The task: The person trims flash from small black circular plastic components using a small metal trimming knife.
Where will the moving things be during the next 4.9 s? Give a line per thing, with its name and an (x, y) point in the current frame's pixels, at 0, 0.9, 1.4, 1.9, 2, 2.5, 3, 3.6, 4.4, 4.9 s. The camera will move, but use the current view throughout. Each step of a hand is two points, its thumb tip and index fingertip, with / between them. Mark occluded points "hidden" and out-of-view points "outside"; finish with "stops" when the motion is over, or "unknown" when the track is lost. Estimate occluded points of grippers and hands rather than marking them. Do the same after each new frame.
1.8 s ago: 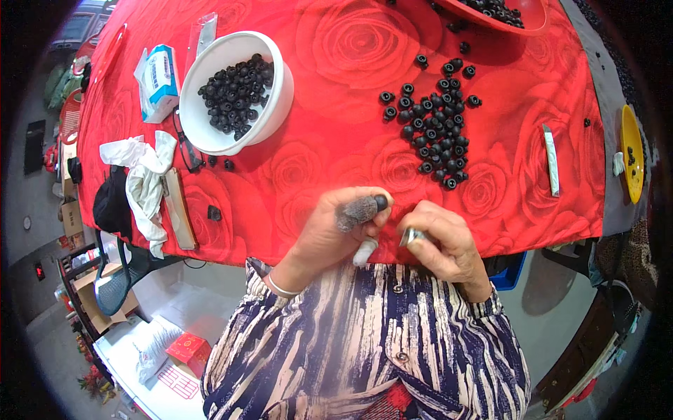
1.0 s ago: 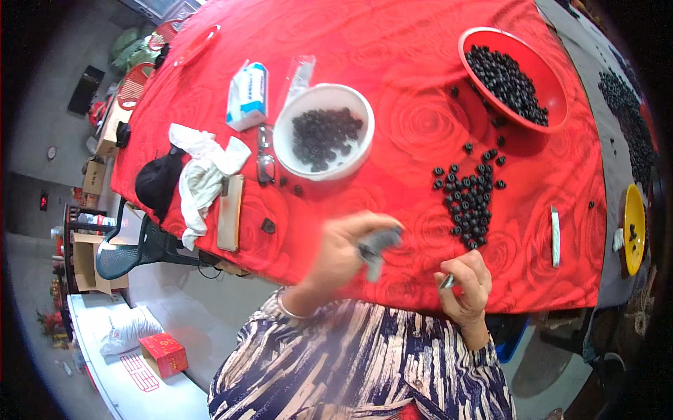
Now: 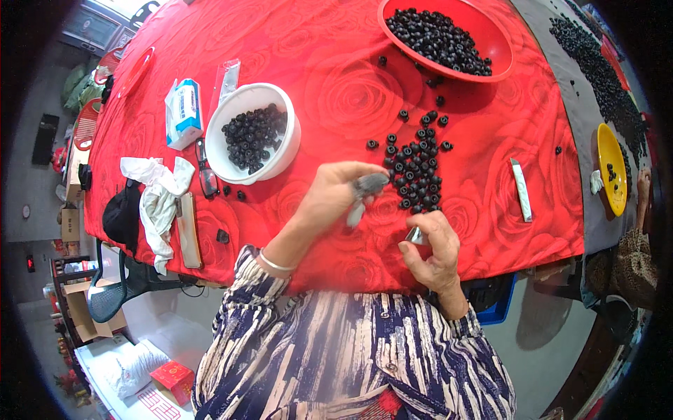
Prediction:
small metal trimming knife: (414, 235) (412, 280) (402, 253) (395, 250) (393, 250) (373, 277) (390, 243) (386, 248) (402, 278) (416, 258)
small black round plastic component: (385, 177) (387, 260) (384, 256) (384, 257) (382, 256) (369, 234) (379, 251) (375, 242) (372, 249) (373, 253)
left hand: (372, 186)/(379, 182) (377, 263)/(390, 256) (376, 261)/(388, 253) (371, 262)/(386, 250) (369, 261)/(385, 250) (360, 238)/(373, 230) (367, 256)/(381, 245) (364, 244)/(380, 239) (362, 263)/(375, 250) (365, 264)/(374, 247)
right hand: (404, 242)/(409, 222) (383, 270)/(390, 255) (399, 264)/(397, 245) (396, 257)/(394, 243) (395, 257)/(393, 243) (382, 278)/(378, 265) (392, 250)/(390, 236) (389, 257)/(388, 245) (369, 256)/(379, 247) (388, 265)/(393, 245)

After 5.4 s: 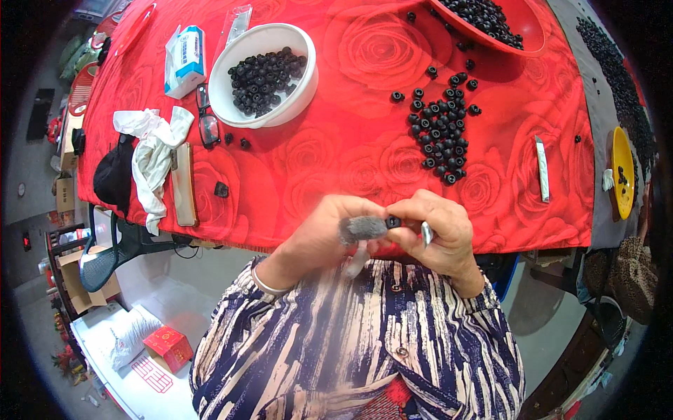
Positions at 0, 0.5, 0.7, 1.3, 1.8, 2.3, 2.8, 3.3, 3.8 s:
small metal trimming knife: (427, 232) (431, 255) (425, 234) (409, 207) (407, 208) (407, 224) (406, 202) (405, 206) (422, 215)
small black round plastic component: (392, 222) (396, 220) (396, 215) (395, 216) (394, 215) (389, 207) (392, 211) (394, 215) (392, 202)
left hand: (377, 222)/(386, 220) (386, 222)/(400, 213) (383, 219)/(399, 209) (381, 219)/(397, 208) (380, 216)/(397, 208) (377, 206)/(391, 206) (379, 209)/(394, 205) (382, 211)/(396, 210) (376, 199)/(396, 208)
right hand: (388, 235)/(394, 210) (394, 236)/(407, 218) (400, 243)/(411, 215) (407, 216)/(409, 203) (407, 215)/(407, 202) (404, 228)/(404, 212) (406, 211)/(405, 198) (406, 217)/(406, 201) (402, 221)/(407, 193)

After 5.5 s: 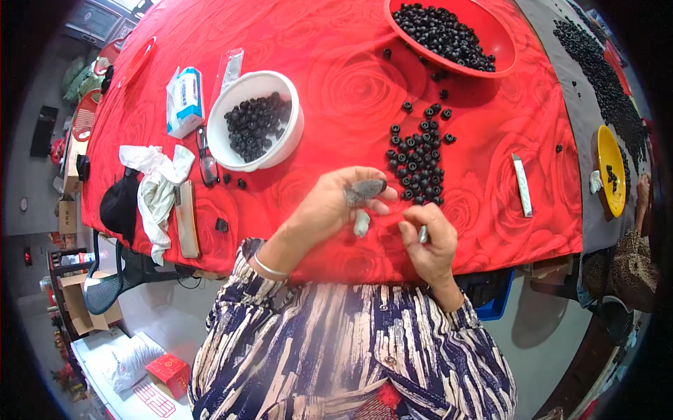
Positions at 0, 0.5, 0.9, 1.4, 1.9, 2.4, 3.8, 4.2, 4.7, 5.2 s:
small metal trimming knife: (424, 234) (412, 250) (419, 278) (396, 240) (390, 241) (388, 243) (392, 231) (401, 236) (400, 271) (391, 235)
small black round plastic component: (382, 185) (383, 241) (383, 254) (379, 245) (380, 247) (378, 247) (377, 237) (378, 229) (381, 244) (378, 241)
left hand: (370, 179)/(382, 172) (371, 239)/(382, 239) (375, 260)/(387, 256) (371, 251)/(384, 245) (371, 251)/(385, 246) (367, 248)/(382, 245) (368, 244)/(379, 237) (364, 244)/(370, 230) (372, 248)/(385, 248) (366, 246)/(380, 239)
right hand: (397, 228)/(404, 218) (379, 250)/(385, 230) (380, 263)/(386, 250) (399, 248)/(396, 234) (392, 247)/(389, 236) (390, 251)/(389, 241) (390, 242)/(388, 229) (375, 241)/(381, 226) (381, 264)/(381, 237) (393, 244)/(389, 227)

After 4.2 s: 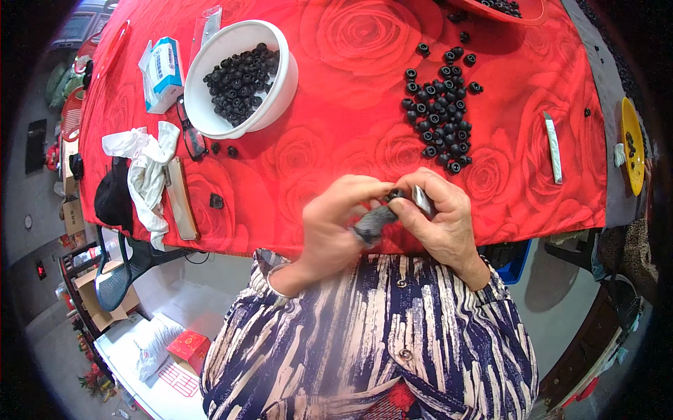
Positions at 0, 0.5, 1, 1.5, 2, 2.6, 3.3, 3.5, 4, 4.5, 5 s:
small metal trimming knife: (422, 201) (422, 243) (410, 199) (407, 201) (404, 217) (422, 232) (456, 200) (451, 198) (443, 196) (438, 217) (443, 235)
small black round plastic component: (395, 195) (401, 213) (396, 211) (394, 211) (391, 209) (399, 210) (255, 77) hidden hidden hidden hidden
small black round plastic component: hidden hidden hidden hidden hidden hidden hidden (403, 106) (401, 110) (400, 210) (405, 222)
left hand: (378, 211)/(385, 194) (388, 215)/(403, 214) (382, 214)/(397, 205) (381, 213)/(396, 204) (384, 211)/(398, 207) (391, 217)/(402, 214) (242, 90)/(240, 74) (387, 123)/(380, 113) (397, 123)/(396, 107) (394, 212)/(402, 202) (397, 222)/(407, 217)
right hand: (392, 207)/(398, 188) (399, 233)/(400, 204) (412, 210)/(408, 190) (410, 209)/(404, 192) (404, 230)/(401, 211) (398, 221)/(400, 206) (435, 184)/(444, 181) (432, 184)/(441, 180) (427, 187)/(436, 179) (405, 218)/(402, 196) (406, 230)/(408, 212)

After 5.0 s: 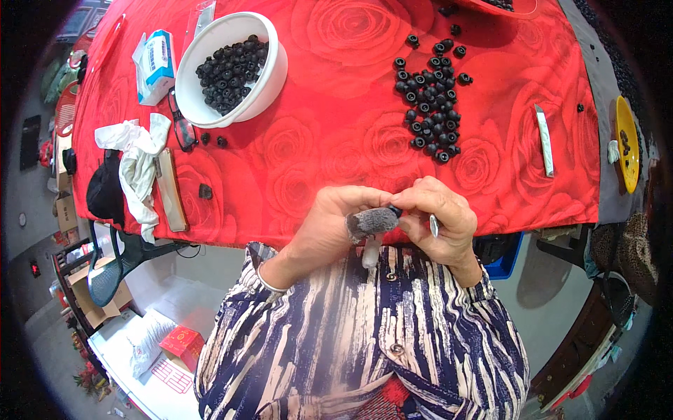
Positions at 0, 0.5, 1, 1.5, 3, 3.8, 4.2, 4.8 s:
small metal trimming knife: (433, 225) (422, 201) (402, 193) (399, 198) (422, 249) (398, 198) (396, 199) (414, 216)
small black round plastic component: (394, 211) (388, 203) (390, 203) (389, 207) (388, 217) (387, 209) (386, 210) (379, 209)
left hand: (387, 211)/(397, 207) (383, 215)/(393, 201) (382, 214)/(394, 201) (377, 212)/(394, 200) (380, 211)/(397, 209) (377, 210)/(391, 203) (377, 211)/(389, 204) (366, 206)/(376, 202)
right hand: (395, 219)/(397, 200) (409, 217)/(409, 195) (404, 203)/(401, 187) (403, 208)/(401, 191) (385, 233)/(388, 207) (401, 207)/(397, 191) (400, 209)/(396, 193) (398, 233)/(397, 205)

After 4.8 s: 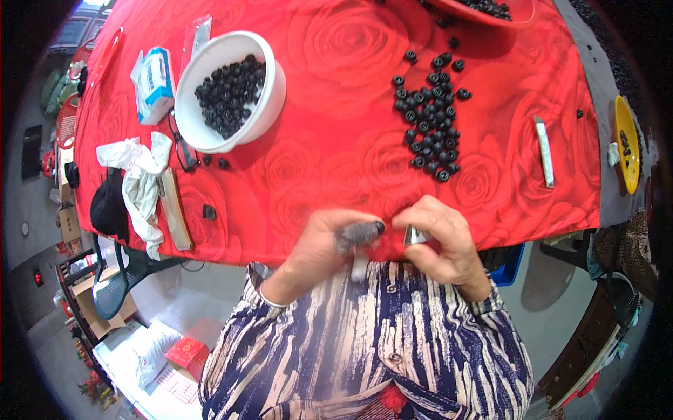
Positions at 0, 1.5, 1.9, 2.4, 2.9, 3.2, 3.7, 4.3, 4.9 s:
small metal trimming knife: (413, 235) (453, 191) (476, 195) (453, 218) (434, 248) (428, 263) (404, 214) stops
small black round plastic component: hidden hidden hidden (398, 210) (396, 234) (394, 230) (389, 225) stops
left hand: (366, 226)/(376, 220) (392, 193)/(396, 169) (430, 178)/(437, 163) (390, 210)/(401, 206) (387, 233)/(398, 229) (384, 234)/(401, 226) (381, 233)/(395, 221) stops
right hand: (398, 252)/(396, 225) (444, 187)/(448, 175) (462, 181)/(470, 175) (421, 214)/(428, 193) (391, 243)/(396, 226) (391, 239)/(400, 227) (407, 224)/(404, 205) (405, 224)/(402, 210) (405, 222)/(402, 210)

